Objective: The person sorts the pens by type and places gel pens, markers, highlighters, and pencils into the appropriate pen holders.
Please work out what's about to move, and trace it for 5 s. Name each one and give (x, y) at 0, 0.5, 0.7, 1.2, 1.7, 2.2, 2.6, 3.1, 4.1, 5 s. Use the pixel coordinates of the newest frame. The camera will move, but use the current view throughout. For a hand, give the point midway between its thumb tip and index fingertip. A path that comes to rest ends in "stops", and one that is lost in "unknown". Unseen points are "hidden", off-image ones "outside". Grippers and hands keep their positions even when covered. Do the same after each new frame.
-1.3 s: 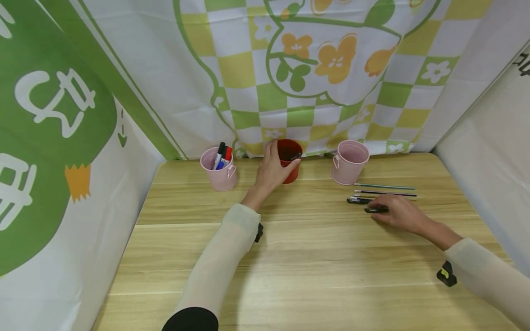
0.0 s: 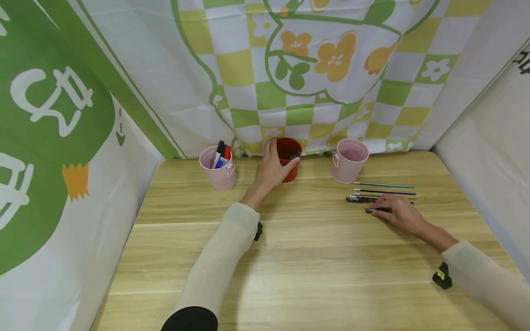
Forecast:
black gel pen: (383, 211) (385, 205) (385, 203) (384, 197) (379, 189) (373, 179) (365, 169) (355, 157) (329, 133) (318, 132)
right hand: (361, 210) (361, 205) (361, 204) (360, 197) (358, 183) (354, 170) (349, 158) (342, 145) (324, 125) (313, 125)

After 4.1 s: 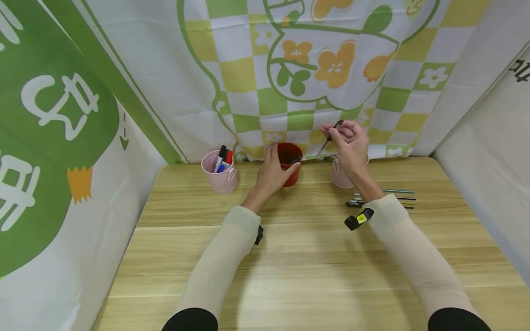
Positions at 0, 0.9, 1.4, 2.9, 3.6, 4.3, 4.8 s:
black gel pen: (330, 138) (318, 137) (314, 141) (291, 161) stops
right hand: (324, 130) (314, 130) (311, 134) (319, 146) (321, 166) (328, 185) (337, 192)

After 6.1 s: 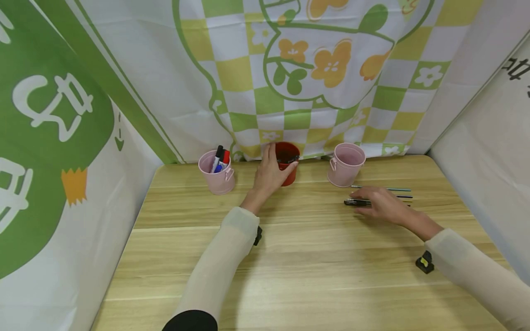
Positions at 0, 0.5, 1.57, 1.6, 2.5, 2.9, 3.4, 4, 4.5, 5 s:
black gel pen: (364, 203) (364, 203) (365, 206) (365, 206) (365, 206) (365, 203) (365, 200) (367, 194) (365, 194) (361, 191)
right hand: (343, 204) (344, 204) (345, 205) (345, 205) (345, 207) (345, 204) (344, 200) (346, 194) (344, 190) (341, 185)

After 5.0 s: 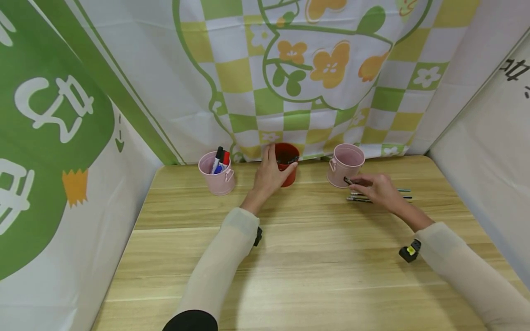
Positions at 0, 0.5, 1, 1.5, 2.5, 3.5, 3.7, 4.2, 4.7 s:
black gel pen: (360, 191) (355, 185) (348, 175) (339, 160) (321, 142) (307, 145) (303, 148) (290, 160) (290, 160)
right hand: (341, 185) (337, 177) (335, 166) (332, 152) (315, 134) (305, 136) (302, 139) (298, 144) (301, 144)

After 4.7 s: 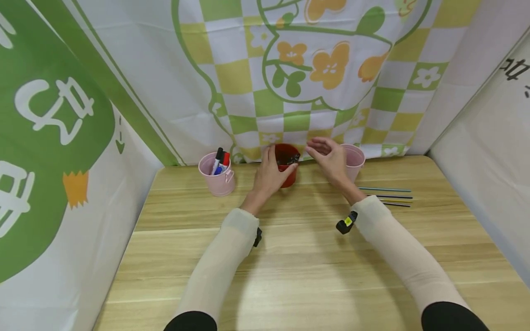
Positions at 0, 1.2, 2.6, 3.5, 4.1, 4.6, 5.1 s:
left hand: (277, 154) (278, 153) (321, 154) (337, 159) (340, 155) unknown
right hand: (301, 145) (315, 152) (353, 178) (356, 199) (355, 203) stops

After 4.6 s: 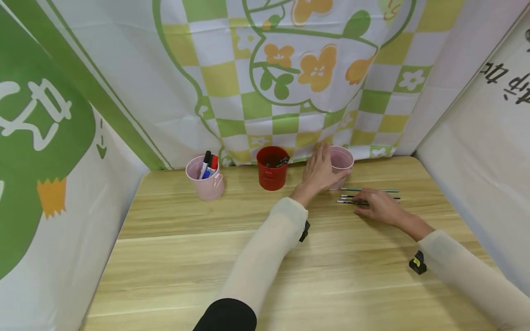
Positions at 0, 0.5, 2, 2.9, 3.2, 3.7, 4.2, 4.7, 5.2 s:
black pencil with white eraser: (366, 204) (367, 206) (378, 184) (383, 163) (377, 153) (376, 139) (370, 134) (362, 142) (353, 156)
right hand: (344, 204) (343, 205) (361, 180) (371, 151) (370, 141) (371, 128) (367, 121) (360, 130) (354, 138)

